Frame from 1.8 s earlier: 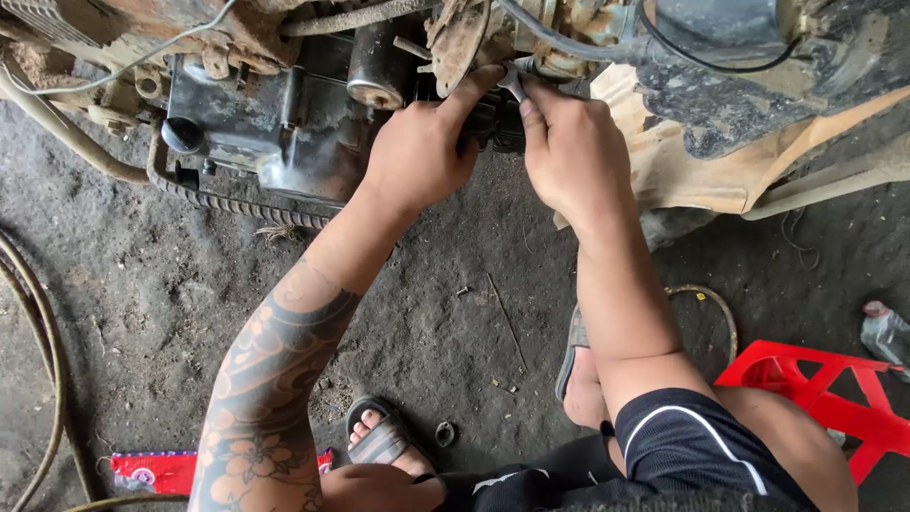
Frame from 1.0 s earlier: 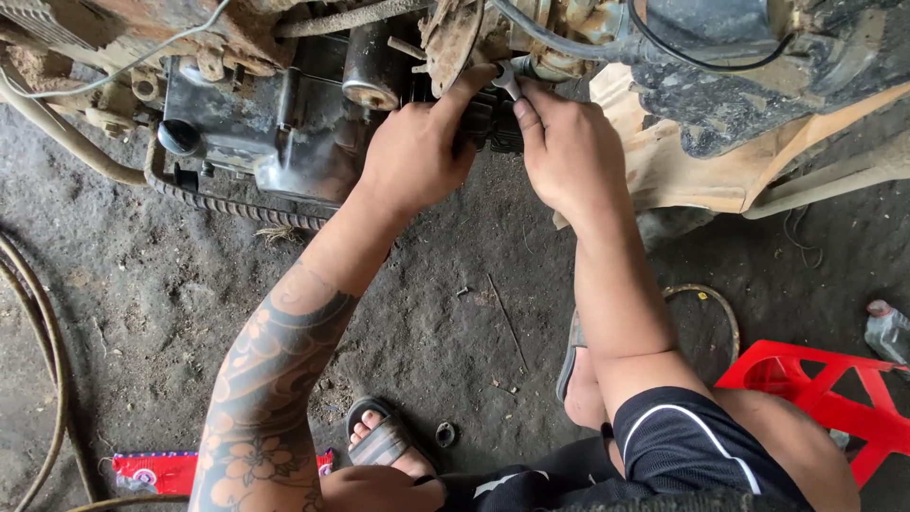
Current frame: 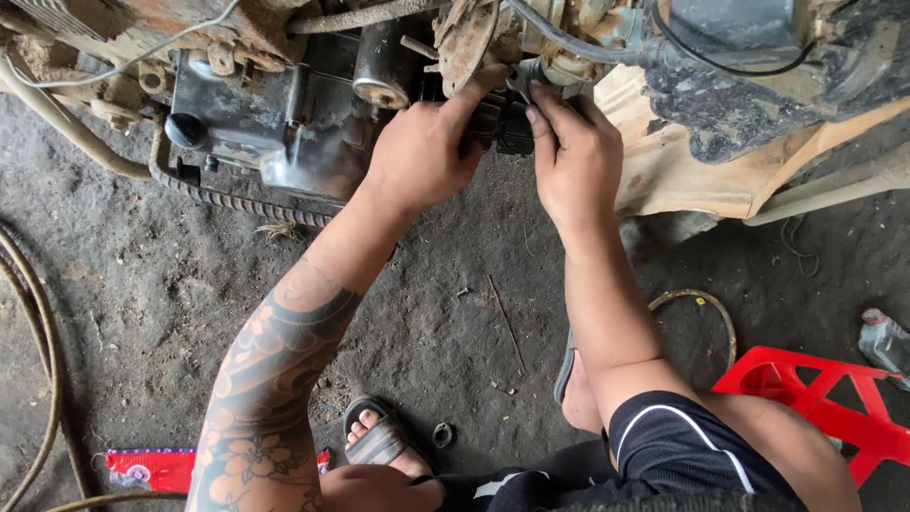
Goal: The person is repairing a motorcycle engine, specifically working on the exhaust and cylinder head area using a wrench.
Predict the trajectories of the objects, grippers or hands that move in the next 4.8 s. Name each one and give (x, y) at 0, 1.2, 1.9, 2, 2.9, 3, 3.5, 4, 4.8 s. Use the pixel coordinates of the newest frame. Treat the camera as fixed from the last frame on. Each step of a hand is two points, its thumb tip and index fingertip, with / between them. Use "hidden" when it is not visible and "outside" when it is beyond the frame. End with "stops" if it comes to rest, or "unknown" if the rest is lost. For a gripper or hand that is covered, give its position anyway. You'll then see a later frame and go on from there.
silver combination wrench: (522, 85) (520, 94) (527, 83) (528, 84) (508, 115) (492, 122) (533, 95) (525, 86) (525, 86)
right hand: (533, 110)/(536, 83) (527, 117)/(530, 91) (545, 116)/(540, 76) (544, 115)/(540, 74) (497, 124)/(496, 110) (485, 151)/(506, 91) (541, 119)/(543, 82) (540, 113)/(534, 79) (537, 114)/(534, 74)

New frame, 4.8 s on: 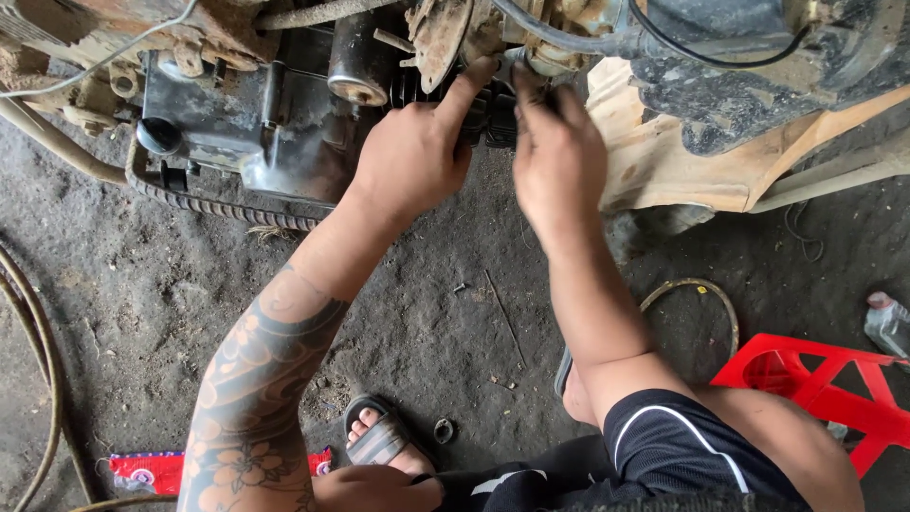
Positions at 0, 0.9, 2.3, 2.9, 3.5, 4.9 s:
silver combination wrench: (512, 78) (509, 76) (517, 89) (529, 90) (508, 103) (503, 111)
left hand: (453, 140)/(482, 56) (451, 143)/(473, 55) (443, 155)/(478, 58) (451, 164)/(473, 68) (456, 160)/(479, 62) (436, 108)/(449, 84)
right hand: (526, 107)/(521, 66) (526, 111)/(522, 64) (526, 108)/(528, 69) (498, 103)/(492, 57) (493, 103)/(480, 80) (509, 138)/(523, 98)

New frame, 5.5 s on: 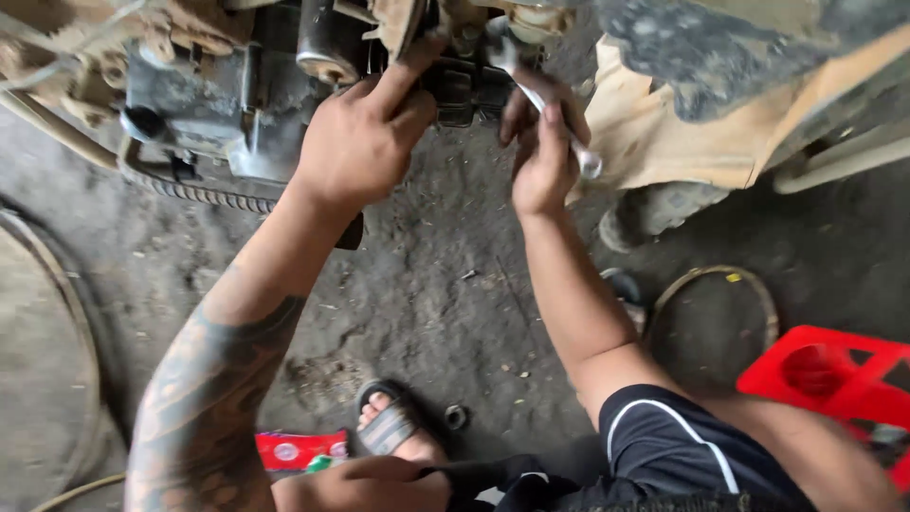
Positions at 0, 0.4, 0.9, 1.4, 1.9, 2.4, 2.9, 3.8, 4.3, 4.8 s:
silver combination wrench: (543, 104) (546, 70) (541, 81) (466, 125) (540, 93) (532, 94) (533, 104) (490, 132) (542, 78) (543, 77)
left hand: (420, 110)/(414, 115) (423, 97)/(417, 116) (419, 99)/(432, 111) (442, 98)/(452, 79) (407, 107)/(421, 121) (422, 103)/(429, 113) (422, 102)/(423, 128) (431, 100)/(425, 119) (424, 100)/(421, 131) (423, 102)/(427, 124)
right hand: (552, 110)/(513, 79) (550, 61)/(539, 72) (529, 75)/(531, 72) (441, 138)/(457, 101) (569, 87)/(520, 84) (550, 76)/(509, 67) (548, 102)/(517, 89) (483, 150)/(480, 112) (554, 77)/(523, 73) (555, 72)/(530, 63)

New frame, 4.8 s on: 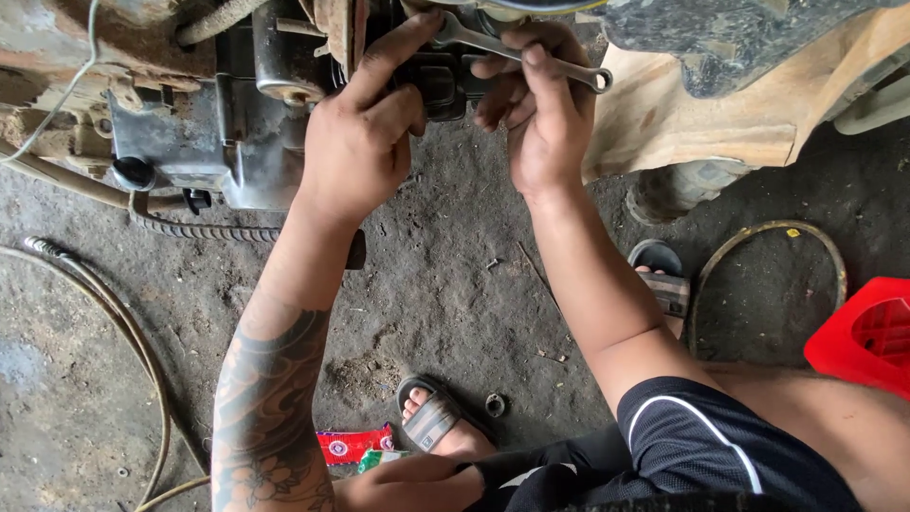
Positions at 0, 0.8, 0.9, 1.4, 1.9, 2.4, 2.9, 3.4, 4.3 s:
silver combination wrench: (523, 55) (518, 81) (524, 80) (525, 55) (492, 155) (527, 60) (479, 114) (523, 75) (521, 112)
left hand: (398, 103)/(405, 127) (390, 109)/(397, 134) (390, 106)/(398, 134) (408, 103)/(410, 123) (404, 101)/(401, 131) (406, 98)/(408, 122) (427, 104)/(415, 124) (411, 106)/(408, 127) (388, 118)/(404, 133)
right hand: (535, 48)/(507, 40) (538, 91)/(504, 80) (546, 84)/(511, 80) (535, 52)/(522, 30) (500, 176)/(498, 153) (529, 52)/(521, 53) (473, 126)/(479, 117) (519, 71)/(527, 66) (530, 122)/(534, 108)

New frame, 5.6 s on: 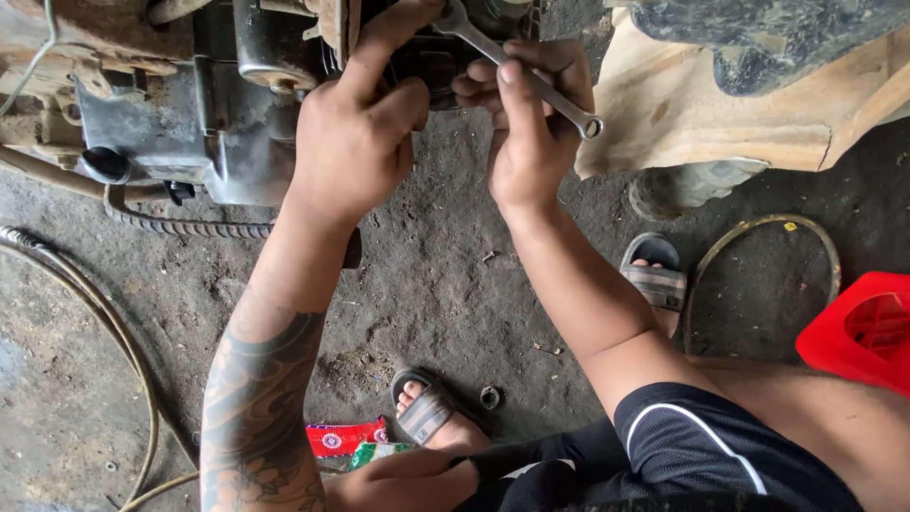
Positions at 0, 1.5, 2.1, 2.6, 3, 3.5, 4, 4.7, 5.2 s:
silver combination wrench: (518, 71) (511, 109) (519, 125) (520, 121) (521, 111) (529, 87) (540, 71) (443, 52) (469, 29)
left hand: (400, 87)/(403, 115) (401, 100)/(405, 125) (417, 90)/(414, 109) (417, 91)/(415, 102) (416, 80)/(414, 104) (421, 73)/(420, 47) (403, 120)/(405, 65) (411, 111)/(401, 83) (418, 111)/(404, 74)
right hand: (511, 64)/(518, 59) (496, 103)/(471, 96) (469, 113)/(465, 108) (472, 97)/(463, 98) (484, 82)/(468, 81) (484, 65)/(467, 72) (498, 96)/(502, 125) (444, 88)/(431, 10) (490, 58)/(458, 14)

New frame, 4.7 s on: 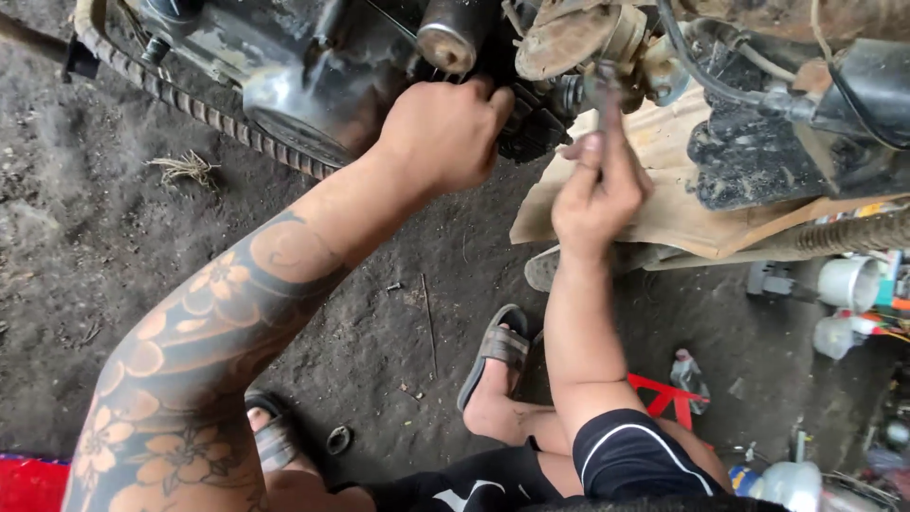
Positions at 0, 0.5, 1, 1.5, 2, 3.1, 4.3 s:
silver combination wrench: (606, 121) (577, 113) (587, 119) (579, 115) (609, 111) (616, 174) (581, 144)
left hand: (486, 138)/(486, 115) (489, 140)/(490, 111) (486, 134)/(493, 111) (488, 133)/(493, 109) (484, 135)/(492, 106) (497, 142)/(519, 98) (502, 141)/(557, 74)
right hand: (597, 140)/(609, 95) (577, 136)/(581, 102) (585, 143)/(594, 105) (580, 136)/(587, 103) (598, 133)/(610, 105) (614, 170)/(592, 171) (575, 139)/(574, 135)

